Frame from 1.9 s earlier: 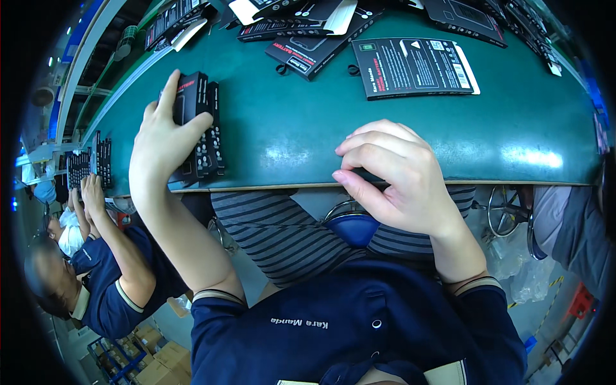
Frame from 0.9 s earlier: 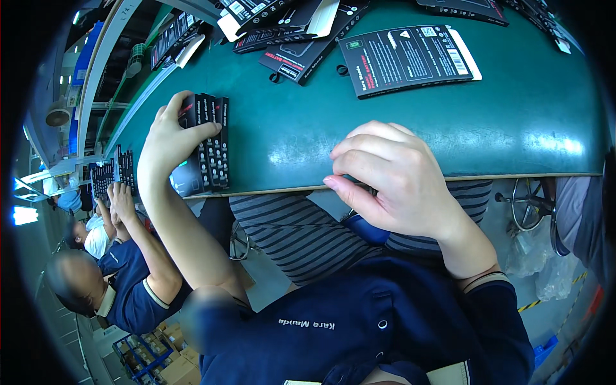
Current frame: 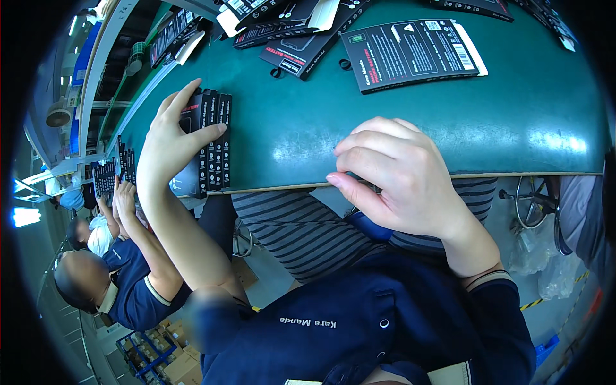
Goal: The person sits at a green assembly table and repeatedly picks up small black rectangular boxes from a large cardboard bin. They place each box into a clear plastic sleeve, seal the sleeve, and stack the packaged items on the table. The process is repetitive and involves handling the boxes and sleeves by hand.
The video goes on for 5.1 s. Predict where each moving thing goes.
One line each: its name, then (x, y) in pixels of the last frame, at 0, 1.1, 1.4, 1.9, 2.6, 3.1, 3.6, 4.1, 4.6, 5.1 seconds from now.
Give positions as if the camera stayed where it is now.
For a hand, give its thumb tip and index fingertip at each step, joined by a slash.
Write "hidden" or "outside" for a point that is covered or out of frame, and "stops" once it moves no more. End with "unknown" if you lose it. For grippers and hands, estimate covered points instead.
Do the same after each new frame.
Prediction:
stack of black battery boxes: (204, 142) (206, 145) (207, 144) (210, 144) (160, 137) (153, 140) stops
black battery box: (412, 55) (412, 55) (412, 55) (412, 55) (416, 58) (402, 123) (387, 122) (380, 83) (343, 146) (298, 163)
left hand: (218, 131)/(197, 83) (227, 128)/(199, 85) (221, 122)/(199, 94) (224, 117)/(201, 99) (163, 120)/(143, 114) (402, 164)/(397, 98) (397, 161)/(380, 87) (420, 149)/(343, 30) (298, 127)/(245, 101) (256, 140)/(254, 95)
right hand: (337, 178)/(352, 171) (337, 179)/(349, 173) (336, 179)/(347, 171) (338, 178)/(352, 172) (415, 118)/(422, 81) (561, 77)/(568, 69) (489, 142)/(507, 120) (493, 106)/(458, 33) (383, 142)/(393, 103) (326, 222)/(339, 222)

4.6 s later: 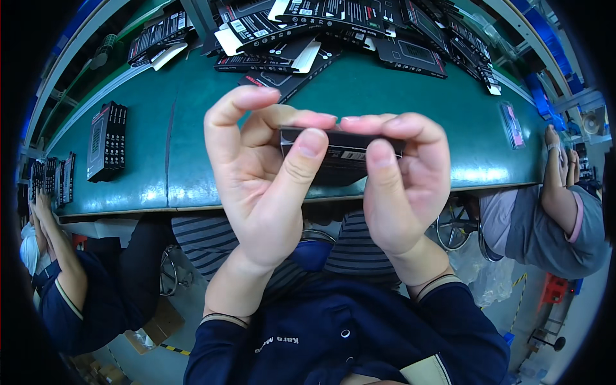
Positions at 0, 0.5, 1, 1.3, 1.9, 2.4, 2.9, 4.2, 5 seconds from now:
black battery box: (342, 154) (270, 180) (194, 155) (194, 155) (194, 155) (194, 155) (194, 155) (203, 150) hidden
black battery box: (284, 79) (284, 79) (307, 83) (347, 141) (335, 153) (348, 159) (324, 146) (197, 142) (97, 130)
black battery box: (255, 31) (255, 31) (255, 31) (255, 31) (255, 31) (255, 31) (255, 31) (255, 31) (287, 55)
battery in clear plastic tray: (511, 124) (511, 124) (511, 124) (511, 124) (432, 144) (383, 154) hidden hidden hidden
left hand: (310, 137)/(276, 108) (239, 153)/(233, 115) (293, 128)/(271, 95) (346, 198)/(329, 143) (340, 165)/(334, 119) (347, 192)/(348, 111) (322, 133)/(281, 111) (209, 149)/(168, 113) (110, 110)/(84, 99)
right hand: (367, 153)/(378, 129) (292, 233)/(309, 229) (311, 149)/(300, 115) (478, 114)/(491, 104) (422, 165)/(440, 155) (396, 175)/(388, 145) (358, 143)/(365, 115) (310, 161)/(313, 141) (307, 112)/(310, 75)

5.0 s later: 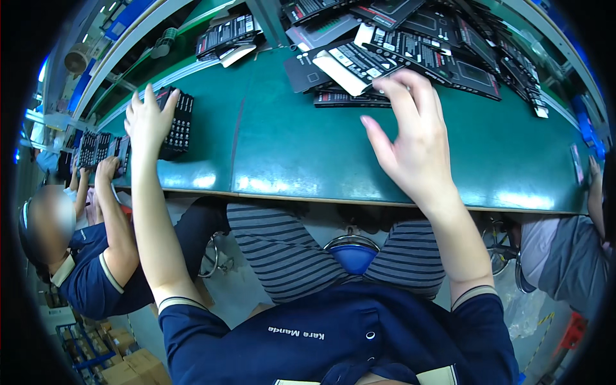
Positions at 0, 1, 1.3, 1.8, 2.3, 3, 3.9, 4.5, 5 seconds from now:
black battery box: (356, 65) (397, 172) (392, 171) (391, 170) (388, 157) (391, 154) (410, 140) (413, 147) (397, 158)
battery in clear plastic tray: hidden hidden hidden (540, 149) (540, 149) (474, 154) (419, 124) hidden hidden
left hand: (178, 94)/(150, 81) (397, 205)/(415, 156) (407, 202)/(424, 161) (417, 205)/(423, 175) (419, 187)/(422, 160) (423, 184)/(425, 155) (452, 168)/(358, 86) (444, 178)/(387, 126) (379, 137)/(360, 120)
right hand: (373, 120)/(378, 87) (480, 145)/(477, 136) (477, 148)/(473, 140) (475, 150)/(471, 143) (491, 143)/(491, 136) (466, 183)/(483, 170) (457, 160)/(474, 134) (446, 145)/(444, 104) (423, 152)/(450, 137)

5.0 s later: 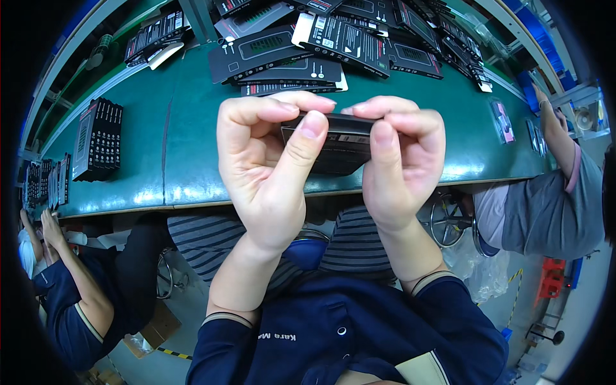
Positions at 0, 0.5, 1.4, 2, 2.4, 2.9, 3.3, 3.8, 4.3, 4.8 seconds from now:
black battery box: (332, 142) (226, 162) (204, 145) (204, 145) (204, 145) (204, 145) (204, 145) (204, 145) (74, 111) hidden
black battery box: (342, 43) (342, 43) (337, 143) (334, 167) (363, 138) (342, 149) (342, 148) (195, 142) (70, 109) (88, 123)
battery in clear plastic tray: (502, 121) (502, 121) (478, 114) (383, 169) (380, 132) hidden hidden hidden hidden hidden
left hand: (311, 124)/(288, 107) (220, 161)/(194, 126) (358, 178)/(327, 144) (343, 195)/(344, 131) (386, 181)/(354, 110) (323, 137)/(287, 107) (317, 144)/(293, 130) (185, 141)/(164, 122) (94, 114)/(69, 105) (111, 92)/(90, 78)
right hand: (362, 134)/(391, 115) (329, 148)/(337, 129) (472, 125)/(481, 125) (387, 190)/(373, 154) (425, 150)/(414, 94) (378, 134)/(391, 106) (329, 169)/(380, 130) (313, 168)/(325, 162) (314, 169)/(325, 165) (307, 173)/(318, 168)

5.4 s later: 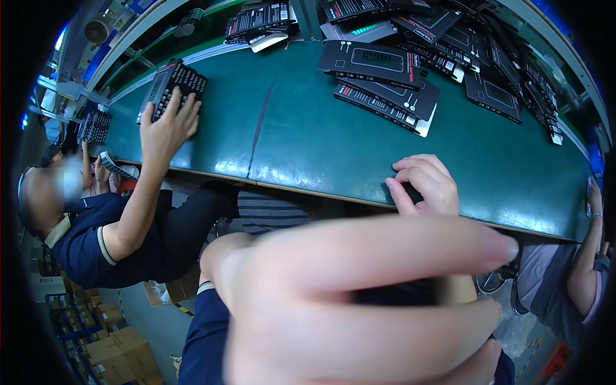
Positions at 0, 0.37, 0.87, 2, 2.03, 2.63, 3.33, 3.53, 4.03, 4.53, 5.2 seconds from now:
black battery box: (371, 63) (371, 63) (384, 62) (433, 277) (424, 273) (426, 228) (405, 179) (415, 176) (437, 177) (419, 161) (341, 166)
battery in clear plastic tray: hidden hidden hidden (550, 158) (550, 158) (545, 164) (464, 193) (469, 192) hidden hidden hidden
left hand: (394, 352)/(435, 353) (279, 376)/outside (387, 106)/(393, 54) (432, 256)/(439, 241) (426, 256)/(430, 235) (390, 234)/(391, 203) (391, 207)/(399, 169) (411, 207)/(421, 153) (431, 202)/(437, 136) (370, 132)/(380, 114) (313, 157)/(303, 117)
right hand: (392, 182)/(402, 182) (381, 184)/(391, 183) (389, 183)/(397, 183) (542, 161)/(551, 156) (542, 161)/(551, 156) (538, 168)/(545, 165) (459, 210)/(477, 182) (460, 214)/(478, 184) (453, 213)/(469, 126) (429, 161)/(442, 150) (342, 235)/(356, 226)

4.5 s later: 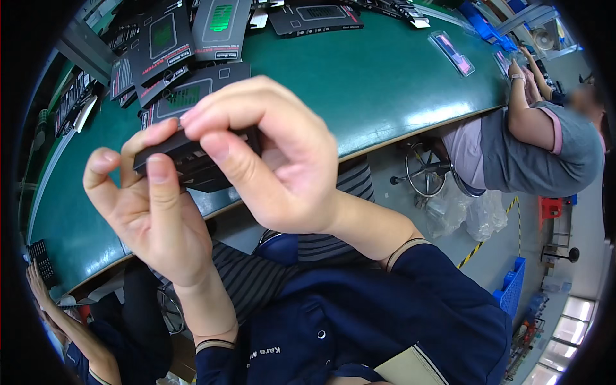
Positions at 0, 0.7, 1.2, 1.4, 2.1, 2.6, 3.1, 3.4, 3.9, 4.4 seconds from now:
black battery box: (197, 154) (169, 196) (124, 200) stops
black battery box: (195, 91) (195, 91) (256, 133) (283, 165) (256, 146) (227, 105) (215, 133) (200, 188) (121, 179) (105, 197)
black battery box: (164, 40) (164, 40) (164, 40) (164, 40) (164, 40) (164, 40) (164, 40) (164, 40) (172, 53) (216, 130)
battery in clear plastic tray: (452, 54) (452, 54) (452, 54) (453, 54) (327, 123) hidden hidden hidden hidden hidden
left hand: (133, 167)/(125, 145) (139, 208)/(122, 172) (261, 187)/(237, 124) (249, 197)/(258, 152) (270, 181)/(246, 117) (277, 127)/(181, 86) (198, 112)/(162, 112) (165, 155)/(145, 124) (147, 182)/(108, 162) (247, 184)/(221, 131)
right hand: (201, 149)/(202, 127) (213, 259)/(214, 246) (315, 96)/(296, 69) (422, 53)/(436, 33) (342, 147)/(350, 115) (282, 78)/(244, 55) (250, 101)/(274, 63) (246, 222)/(258, 211) (206, 104)/(180, 69) (397, 55)/(413, 46)

